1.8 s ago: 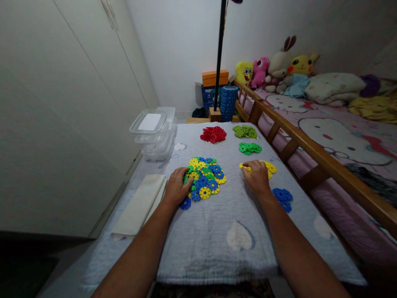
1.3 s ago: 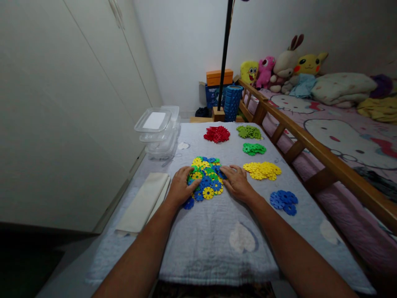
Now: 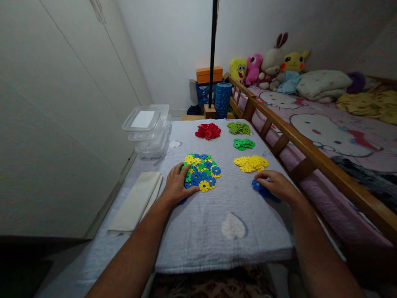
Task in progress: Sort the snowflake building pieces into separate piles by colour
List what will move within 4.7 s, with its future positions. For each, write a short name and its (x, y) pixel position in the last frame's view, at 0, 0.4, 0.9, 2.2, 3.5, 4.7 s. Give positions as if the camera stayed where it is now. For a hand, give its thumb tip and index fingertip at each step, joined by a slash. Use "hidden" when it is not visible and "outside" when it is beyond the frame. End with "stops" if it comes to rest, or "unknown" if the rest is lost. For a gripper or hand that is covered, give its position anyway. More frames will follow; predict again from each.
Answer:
blue snowflake piece: (215, 171) (215, 171) (215, 171) (220, 172) (267, 185) hidden
yellow snowflake piece: hidden hidden hidden (215, 173) (215, 173) (224, 170)
right hand: (258, 179)/(254, 181) (258, 187)/(254, 180) (253, 189)/(252, 185) (220, 173)/(216, 172) (268, 177)/(264, 174) (227, 170)/(223, 170)

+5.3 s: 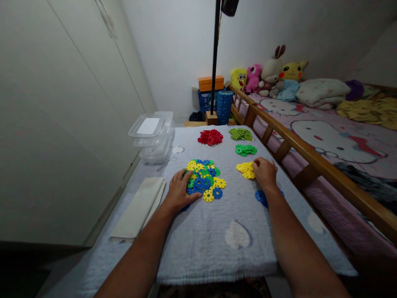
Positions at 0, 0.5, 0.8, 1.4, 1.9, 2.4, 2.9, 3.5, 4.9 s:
yellow snowflake piece: (221, 184) (221, 184) (223, 182) (237, 173) (250, 169) hidden hidden hidden hidden
left hand: (199, 194)/(193, 172) (200, 192)/(193, 172) (200, 192)/(193, 172) (210, 198)/(204, 177) (205, 192)/(203, 178) (203, 191)/(201, 177) (205, 200)/(200, 176) (202, 191)/(199, 175) (199, 200)/(191, 172)
right hand: (255, 164)/(252, 164) (226, 176)/(225, 174) (219, 185)/(218, 179) (237, 170)/(235, 171) (253, 166)/(250, 166) (250, 170)/(245, 171) (223, 183)/(222, 182) (222, 185)/(226, 185) (220, 189)/(217, 184)

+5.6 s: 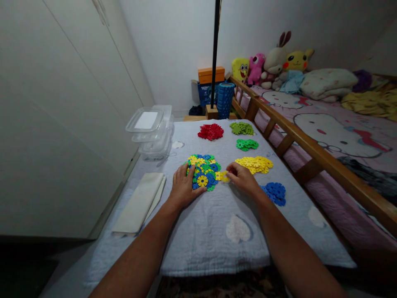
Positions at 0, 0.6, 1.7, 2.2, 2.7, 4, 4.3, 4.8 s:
yellow snowflake piece: (225, 177) (263, 164) hidden hidden hidden hidden hidden hidden
yellow snowflake piece: (218, 175) (218, 175) (218, 176) (219, 178) (227, 175) (268, 164) hidden hidden
right hand: (228, 174)/(227, 173) (266, 159)/(263, 158) (219, 175)/(219, 172) (219, 179)/(218, 175) (230, 173)/(229, 173) (271, 163)/(267, 162) (263, 155)/(260, 154) (215, 181)/(213, 175)

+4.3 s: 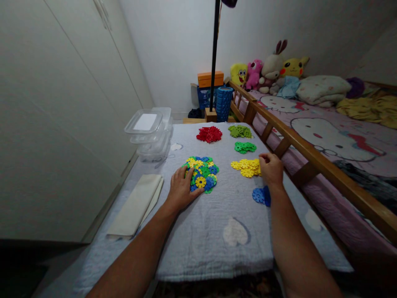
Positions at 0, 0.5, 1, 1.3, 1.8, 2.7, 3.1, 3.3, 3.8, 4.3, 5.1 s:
yellow snowflake piece: hidden hidden (217, 178) (227, 167) (267, 164) (263, 164) hidden hidden hidden hidden hidden
blue snowflake piece: hidden hidden hidden hidden hidden hidden (214, 176) (215, 176) (228, 170) (258, 191) hidden
left hand: (202, 188)/(194, 169) (202, 186)/(194, 169) (207, 189)/(197, 168) (204, 183)/(195, 166) (200, 180)/(192, 166) (190, 196)/(185, 167) (190, 197)/(186, 170) (194, 192)/(189, 169) (188, 179)/(188, 166) (186, 176)/(187, 167) (188, 177)/(187, 170)
right hand: (261, 158)/(257, 157) (213, 183)/(211, 177) (215, 175)/(216, 174) (230, 165)/(228, 163) (271, 163)/(271, 161) (263, 162)/(261, 161) (212, 181)/(209, 172) (212, 182)/(210, 175) (230, 168)/(229, 167) (262, 188)/(259, 189) (214, 189)/(210, 184)

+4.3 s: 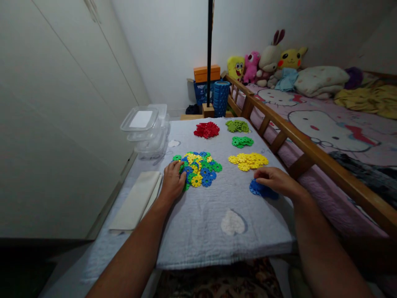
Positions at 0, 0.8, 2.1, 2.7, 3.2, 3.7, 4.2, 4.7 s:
blue snowflake piece: (207, 181) (207, 181) (265, 183) hidden hidden hidden hidden hidden
blue snowflake piece: hidden hidden (214, 176) (214, 176) (214, 176) (218, 179) (251, 181) (264, 185)
right hand: (258, 181)/(255, 181) (212, 183)/(208, 178) (271, 186)/(268, 186) (223, 178)/(219, 176) (212, 180)/(212, 177) (214, 181)/(215, 177) (250, 177)/(248, 179) (266, 182)/(264, 184)

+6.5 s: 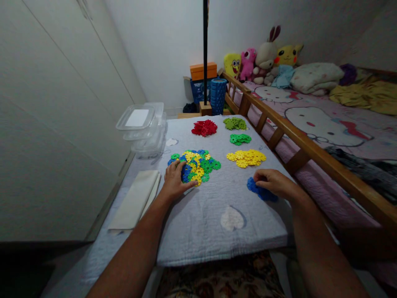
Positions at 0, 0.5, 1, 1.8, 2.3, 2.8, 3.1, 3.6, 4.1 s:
green snowflake piece: (216, 165) (216, 165) (217, 168) (254, 134) (247, 139) stops
left hand: (195, 181)/(187, 163) (196, 187)/(185, 162) (196, 187)/(186, 162) (197, 186)/(187, 163) (197, 186)/(187, 163) (196, 179)/(188, 162) (193, 176)/(186, 161) (199, 183)/(186, 162) (199, 173)/(189, 155)
right hand: (259, 184)/(256, 184) (234, 173)/(229, 171) (220, 169)/(216, 165) (258, 135)/(256, 134) (251, 137)/(250, 137) (218, 150)/(217, 151) (207, 168)/(204, 160) (208, 162)/(207, 160) (211, 159)/(210, 160)

